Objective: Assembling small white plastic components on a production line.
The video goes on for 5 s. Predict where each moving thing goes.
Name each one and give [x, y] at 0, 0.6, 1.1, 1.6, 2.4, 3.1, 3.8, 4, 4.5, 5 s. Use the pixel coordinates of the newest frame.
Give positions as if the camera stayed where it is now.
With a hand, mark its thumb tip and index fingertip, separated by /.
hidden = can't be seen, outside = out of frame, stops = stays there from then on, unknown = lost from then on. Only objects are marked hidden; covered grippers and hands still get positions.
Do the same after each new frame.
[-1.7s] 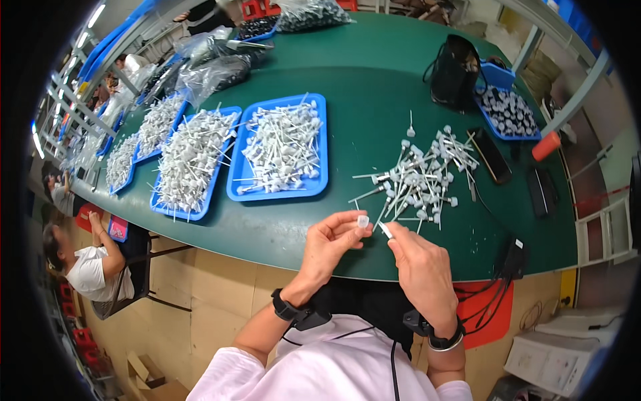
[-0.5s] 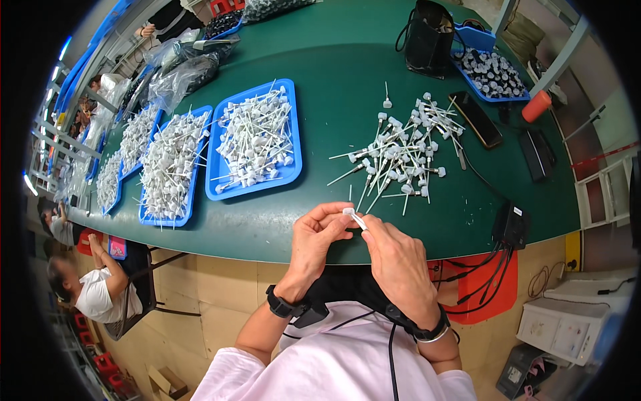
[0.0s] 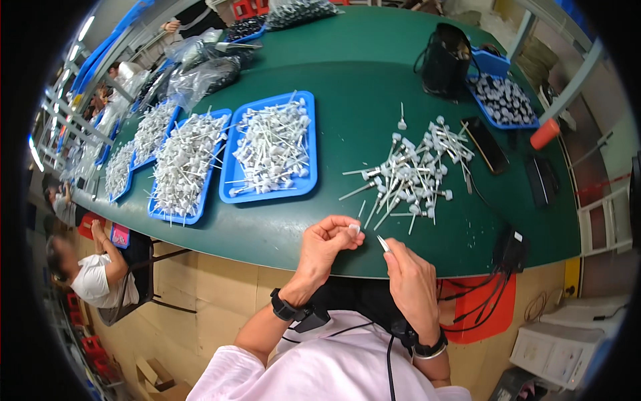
white-tipped tweezers: [384, 245] [401, 251] [398, 251] [393, 244] [382, 253] [377, 249] [376, 245] [372, 243] stops
white plastic pump with tube: hidden hidden [377, 173] [374, 243] [365, 245] [367, 244] [365, 236] stops
left hand: [351, 228]/[354, 223] [356, 175]/[361, 168] [371, 179]/[370, 173] [372, 244]/[370, 241] [358, 250]/[365, 242] [364, 253]/[366, 235] [360, 241]/[368, 230] stops
right hand: [390, 254]/[390, 245] [404, 258]/[404, 249] [403, 258]/[401, 251] [383, 257]/[390, 234] [371, 254]/[376, 241] [380, 259]/[381, 244] [380, 253]/[380, 240] [377, 252]/[377, 241] stops

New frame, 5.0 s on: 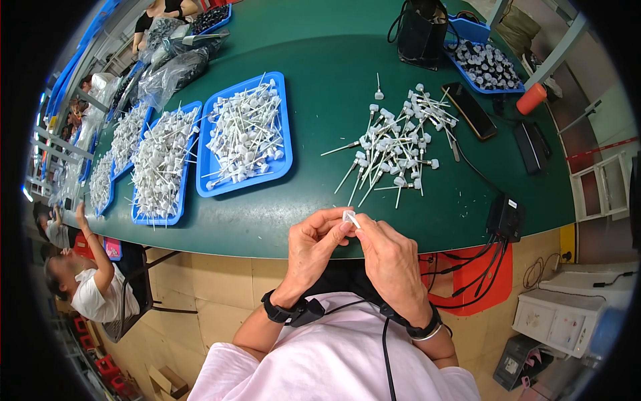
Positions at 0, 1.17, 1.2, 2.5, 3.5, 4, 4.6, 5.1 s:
right hand: [362, 232]/[359, 216] [363, 223]/[354, 225] [363, 223]/[354, 225] [357, 231]/[354, 224] [360, 230]/[357, 229] [365, 226]/[349, 228] [361, 236]/[363, 221] [367, 238]/[363, 215]

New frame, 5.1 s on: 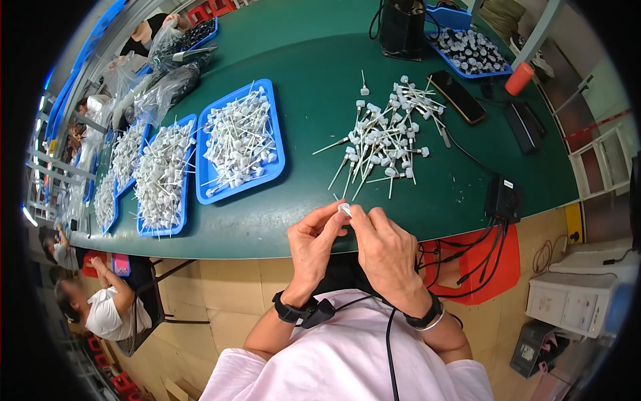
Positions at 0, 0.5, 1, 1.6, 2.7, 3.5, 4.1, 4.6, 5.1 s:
right hand: [362, 230]/[356, 207] [359, 229]/[356, 213] [357, 231]/[356, 214] [357, 230]/[356, 220] [356, 226]/[357, 213] [355, 217]/[354, 221] [357, 219]/[351, 219] [358, 219]/[350, 225] [359, 222]/[355, 222]

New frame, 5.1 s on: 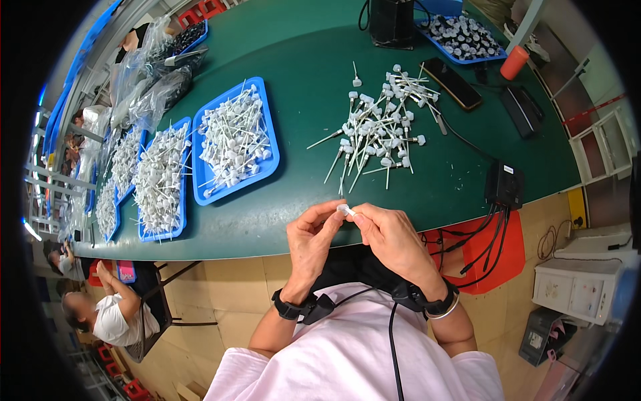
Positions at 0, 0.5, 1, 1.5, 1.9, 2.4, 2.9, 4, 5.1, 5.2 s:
right hand: [356, 215]/[352, 214] [355, 214]/[348, 225] [357, 214]/[352, 218] [358, 219]/[360, 217] [356, 221]/[359, 213] [355, 224]/[354, 212] [360, 229]/[357, 211] [365, 225]/[361, 206] [358, 226]/[359, 218] [358, 226]/[359, 219]

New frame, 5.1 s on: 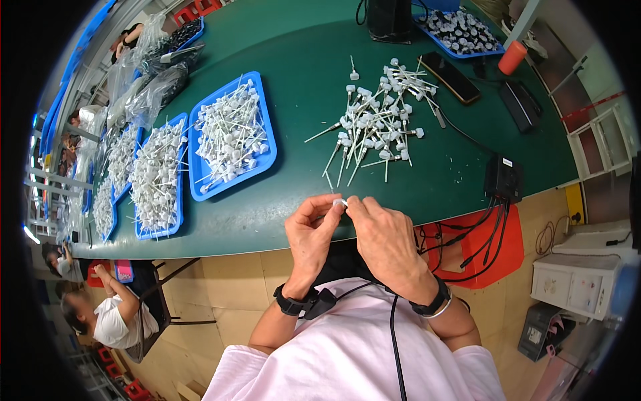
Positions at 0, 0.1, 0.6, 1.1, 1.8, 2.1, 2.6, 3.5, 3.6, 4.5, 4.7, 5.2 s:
white-tipped tweezers: [345, 204] [345, 204] [363, 190] [375, 194] [338, 197] [336, 194] [344, 189] [391, 197] [390, 197] [343, 194] [356, 207] [370, 178]
white plastic pump with tube: [338, 202] [338, 203] [336, 197] [330, 192] [327, 191] [327, 191] [333, 185] hidden hidden hidden hidden hidden
white plastic pump with tube: [330, 128] [330, 128] [330, 128] [330, 128] [330, 128] [330, 128] [330, 128] [335, 126] [335, 125] [336, 182] [308, 174] [306, 185]
white plastic pump with tube: hidden hidden hidden hidden hidden hidden hidden hidden hidden hidden [331, 210] [352, 184]
left hand: [339, 206]/[338, 197] [339, 208]/[338, 198] [335, 203]/[334, 189] [329, 200]/[329, 185] [326, 195]/[327, 185] [327, 194]/[327, 185] [329, 188]/[334, 178] [330, 130]/[329, 125] [332, 130]/[329, 125] [338, 194]/[341, 179] [311, 187]/[314, 173] [309, 197]/[311, 178]
right hand: [357, 219]/[358, 211] [357, 219]/[359, 212] [370, 202]/[370, 195] [374, 201]/[379, 189] [348, 208]/[344, 194] [349, 208]/[342, 192] [355, 200]/[352, 191] [393, 203]/[395, 190] [391, 204]/[393, 191] [353, 206]/[347, 187] [361, 216]/[360, 198] [369, 185]/[374, 178]

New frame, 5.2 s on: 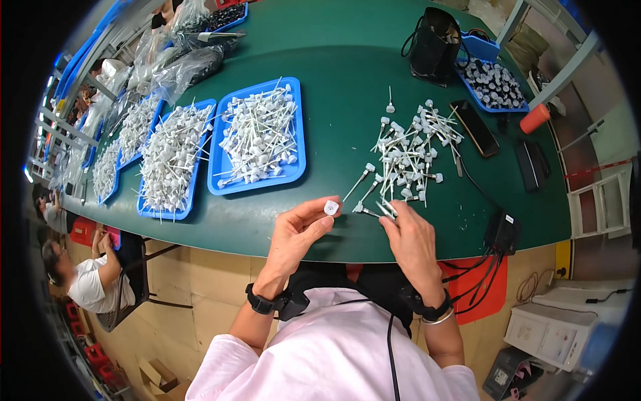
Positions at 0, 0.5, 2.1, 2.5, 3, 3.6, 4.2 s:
white-tipped tweezers: [388, 211] [361, 226] [362, 226] [360, 226] [364, 228] [361, 221] [360, 220]
white plastic pump with tube: [332, 208] [352, 218] [352, 221] [351, 221] [351, 219] [348, 207] [346, 206]
left hand: [332, 219]/[336, 200] [347, 228]/[351, 214] [347, 229]/[351, 214] [347, 227]/[351, 213] [348, 220]/[351, 212] [349, 218]/[348, 208] [348, 219]/[346, 206]
right hand: [386, 217]/[391, 211] [364, 238]/[364, 220] [366, 229]/[364, 231] [365, 226]/[356, 238] [369, 236]/[367, 228] [363, 232]/[367, 223] [363, 230]/[365, 223]

